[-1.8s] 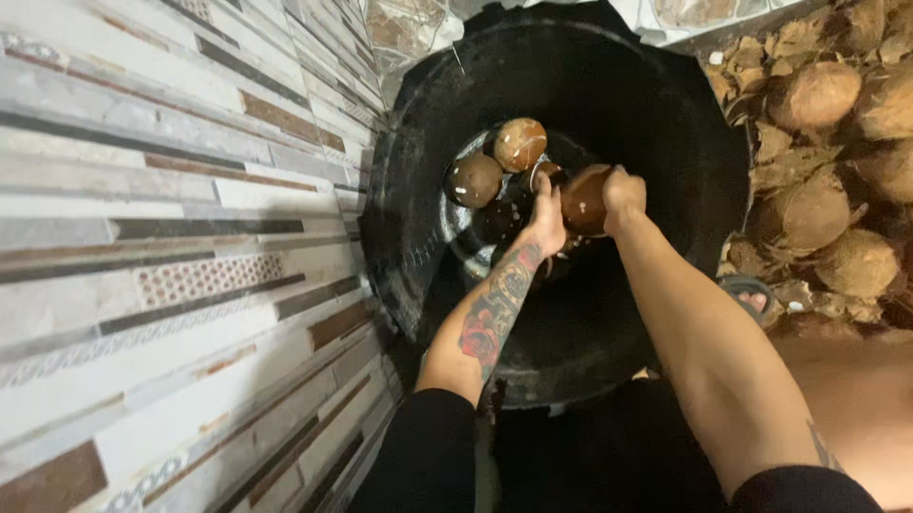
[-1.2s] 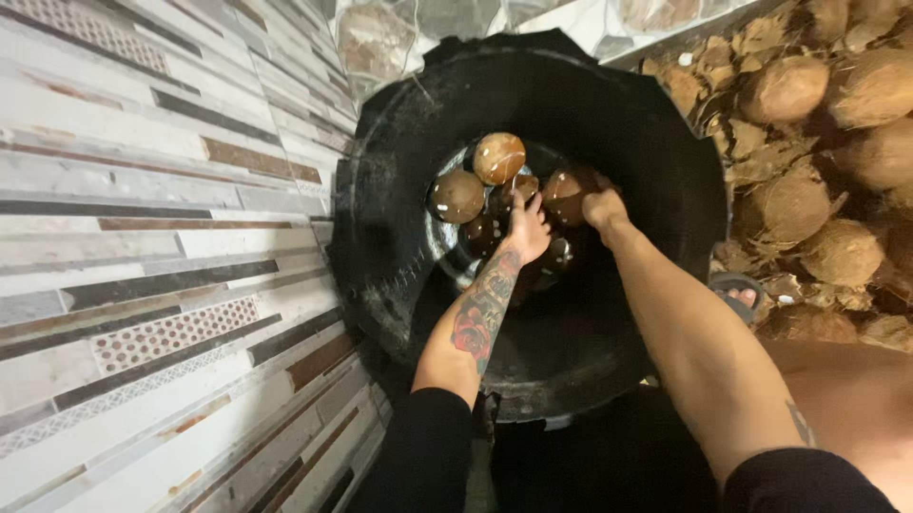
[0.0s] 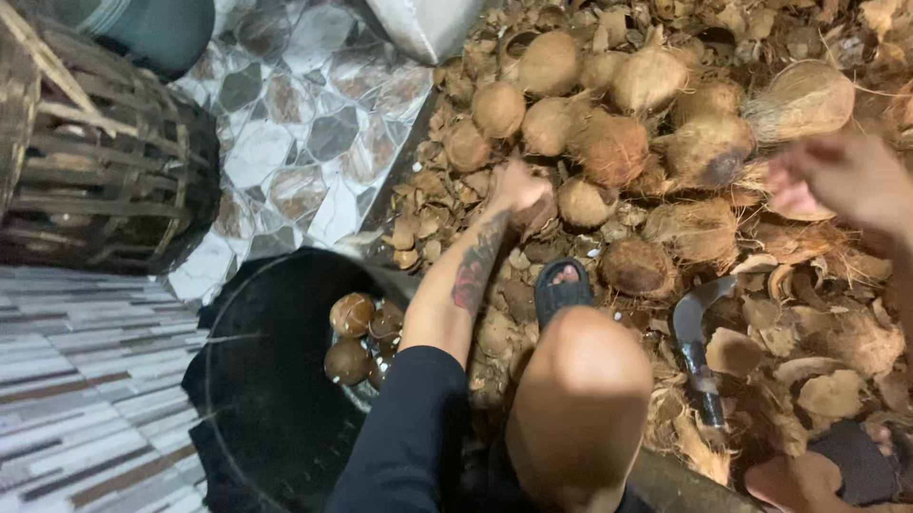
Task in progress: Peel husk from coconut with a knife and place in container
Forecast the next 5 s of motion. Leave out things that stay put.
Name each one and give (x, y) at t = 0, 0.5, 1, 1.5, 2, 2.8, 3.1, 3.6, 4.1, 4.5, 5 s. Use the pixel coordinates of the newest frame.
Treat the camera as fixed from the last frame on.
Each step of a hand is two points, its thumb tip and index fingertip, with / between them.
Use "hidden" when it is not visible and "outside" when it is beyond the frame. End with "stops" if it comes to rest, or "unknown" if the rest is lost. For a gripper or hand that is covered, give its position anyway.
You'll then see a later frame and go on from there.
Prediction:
round tan coconut: (531, 207) (530, 202) (665, 129) (756, 352) (663, 308) (656, 297) (663, 311) (649, 323) (650, 325) (652, 331) (652, 318)
curved knife with black handle: (688, 325) (688, 325) (688, 325) (697, 309) (707, 293) (734, 306) (829, 419) (735, 415) (693, 406) (665, 371) (817, 391)
left hand: (549, 199)/(526, 177) (559, 208)/(507, 188) (718, 152)/(710, 81) (776, 300)/(790, 331) (654, 285)/(678, 296) (648, 277)/(672, 284) (653, 283)/(674, 290) (662, 305)/(653, 301) (663, 312)/(659, 306) (669, 317)/(658, 303) (665, 296)/(625, 310)
right hand: (781, 161)/(771, 183) (711, 345)/(695, 340) (796, 231)/(789, 181) (853, 369)/(825, 331) (717, 364)/(721, 360) (705, 406)/(720, 402) outside outside outside (671, 471)/(672, 469) (756, 499)/outside

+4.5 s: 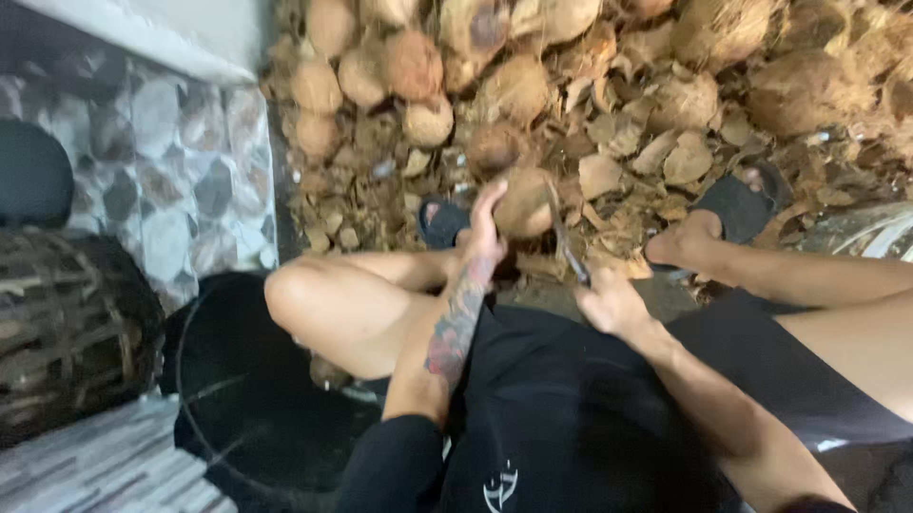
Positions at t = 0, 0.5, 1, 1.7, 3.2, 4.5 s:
round tan coconut: (524, 204) (515, 193) (513, 188) (525, 184) (518, 196) (516, 210)
curved knife with black handle: (561, 231) (615, 169) (568, 225) (596, 222) (676, 303) (712, 344)
left hand: (505, 182)/(503, 177) (482, 166)/(485, 198) (476, 171)/(501, 180) (492, 164)/(512, 169) (489, 173)/(504, 175) (492, 184)/(511, 190)
right hand: (576, 300)/(581, 299) (559, 266)/(571, 274) (583, 299)/(591, 300) (572, 303)/(586, 297) (598, 305)/(609, 311) (587, 314)/(596, 316)

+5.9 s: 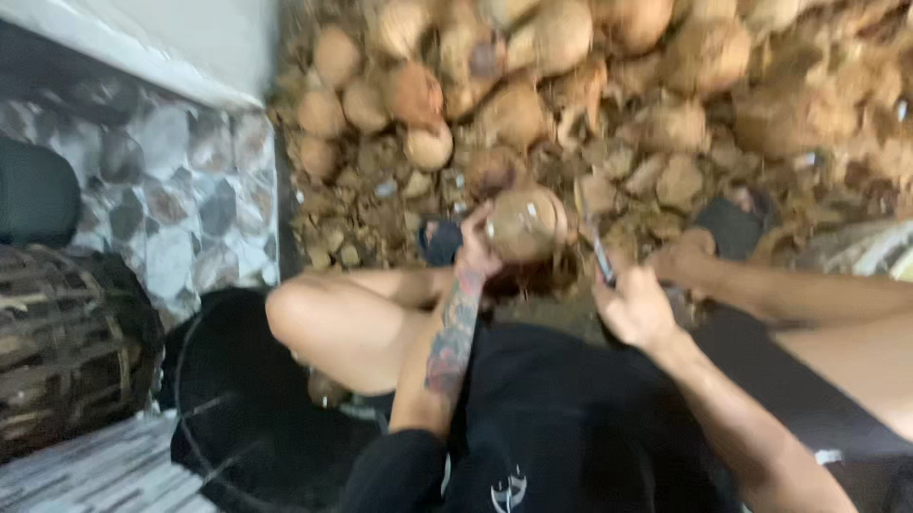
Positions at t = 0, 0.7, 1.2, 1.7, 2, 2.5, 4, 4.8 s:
round tan coconut: (525, 224) (515, 222) (510, 225) (521, 215) (518, 215) (500, 218) (505, 231) (507, 225)
curved knife with black handle: (591, 231) (670, 229) (614, 250) (561, 241) (617, 215) (601, 233) (568, 272) (609, 249)
left hand: (499, 210)/(514, 216) (494, 202)/(505, 212) (474, 201)/(501, 199) (494, 207)/(507, 202) (487, 208)/(500, 204) (462, 196)/(490, 192) (477, 208)/(496, 208) (470, 202)/(500, 201)
right hand: (588, 286)/(593, 297) (607, 319)/(612, 339) (601, 304)/(602, 307) (583, 308)/(581, 304) (571, 326)/(581, 340) (602, 296)/(607, 308) (577, 318)/(586, 314) (602, 304)/(603, 304)

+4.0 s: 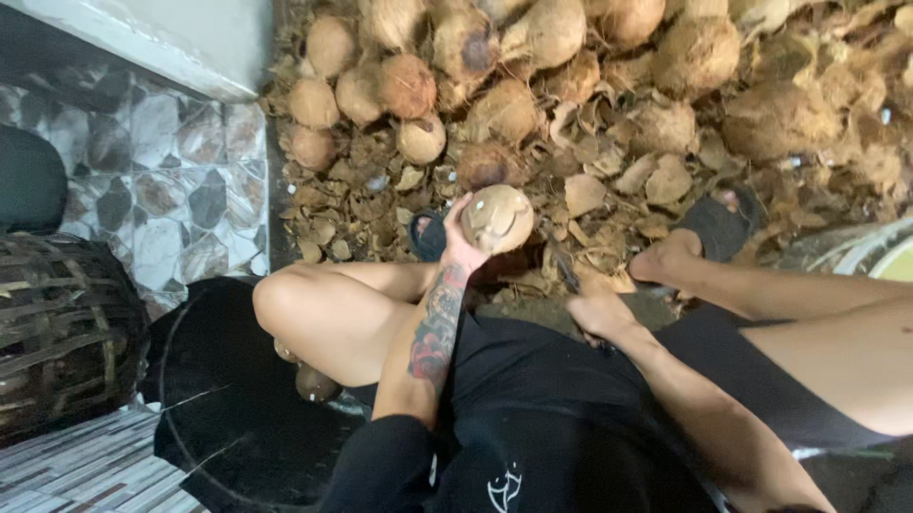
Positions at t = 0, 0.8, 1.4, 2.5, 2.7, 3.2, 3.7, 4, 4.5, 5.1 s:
curved knife with black handle: (559, 261) (600, 238) (596, 218) (685, 350) (562, 253) (562, 252) (547, 245) (603, 233) (588, 219) (542, 228)
left hand: (469, 196)/(489, 196) (462, 190)/(493, 190) (475, 195)/(498, 193) (486, 191)/(494, 193) (481, 188)/(494, 187) (489, 195)/(499, 199) (497, 190)/(501, 203) (479, 196)/(498, 194) (465, 198)/(497, 192) (482, 195)/(489, 165)
right hand: (568, 307)/(576, 302) (592, 292)/(593, 292) (587, 298)/(589, 298) (578, 311)/(586, 307) (571, 299)/(579, 309) (570, 305)/(581, 312) (572, 294)/(576, 299) (590, 286)/(593, 289) (588, 283)/(591, 293) (566, 302)/(567, 305)

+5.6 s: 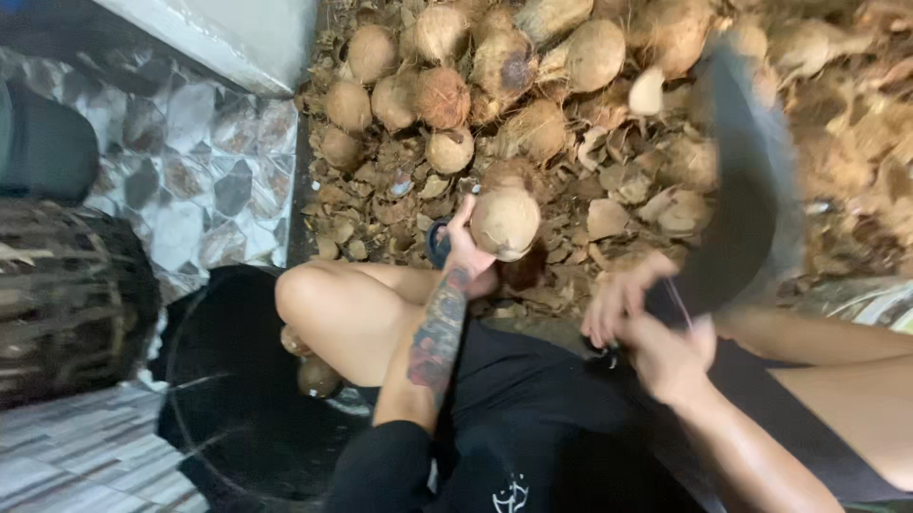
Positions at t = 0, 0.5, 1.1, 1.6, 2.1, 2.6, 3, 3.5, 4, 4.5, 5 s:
round tan coconut: (505, 222) (521, 228) (521, 235) (531, 230) (522, 231) (526, 221) (520, 227) (525, 219) (517, 217) (520, 218) (530, 231)
curved knife with black handle: (749, 200) (618, 252) (617, 276) (582, 273) (605, 309) (595, 243) (678, 320) (848, 384) (724, 234) (589, 248) (616, 252)
left hand: (474, 201)/(499, 200) (496, 202)/(513, 200) (504, 207)/(526, 207) (511, 199)/(526, 205) (504, 203)/(520, 218) (500, 202)/(519, 206) (502, 203)/(516, 207) (513, 198)/(520, 202) (499, 197)/(509, 196) (491, 198)/(511, 196) (495, 209)/(535, 194)
right hand: (600, 311)/(610, 311) (606, 315)/(607, 321) (613, 321)/(623, 336) (585, 324)/(591, 328) (574, 319)/(581, 311) (572, 304)/(578, 321) (591, 321)/(598, 329) (602, 317)/(614, 329) (620, 317)/(620, 325) (589, 333)/(591, 345) (607, 317)/(611, 326)

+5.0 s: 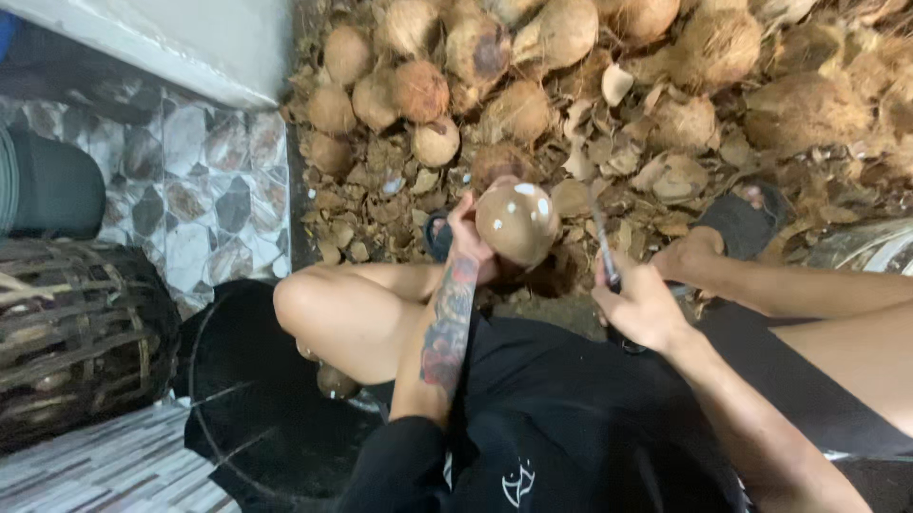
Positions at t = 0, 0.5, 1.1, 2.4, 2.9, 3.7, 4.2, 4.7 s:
round tan coconut: (516, 222) (526, 214) (519, 218) (521, 219) (521, 225) (517, 213) (511, 204) (523, 217)
curved knife with black handle: (601, 235) (582, 258) (762, 328) (588, 243) (566, 248) (554, 312) (613, 229) (576, 273)
left hand: (479, 203)/(519, 184) (502, 202)/(510, 188) (497, 198)/(522, 198) (486, 194)/(511, 193) (508, 192)/(510, 222) (484, 192)/(511, 199) (480, 181)/(513, 188) (502, 189)/(525, 192)
right hand: (598, 301)/(602, 310) (585, 302)/(593, 317) (607, 328)/(619, 332) (599, 300)/(610, 302) (590, 312)/(597, 301) (572, 311)/(584, 298) (602, 288)/(613, 285) (592, 315)/(599, 300)

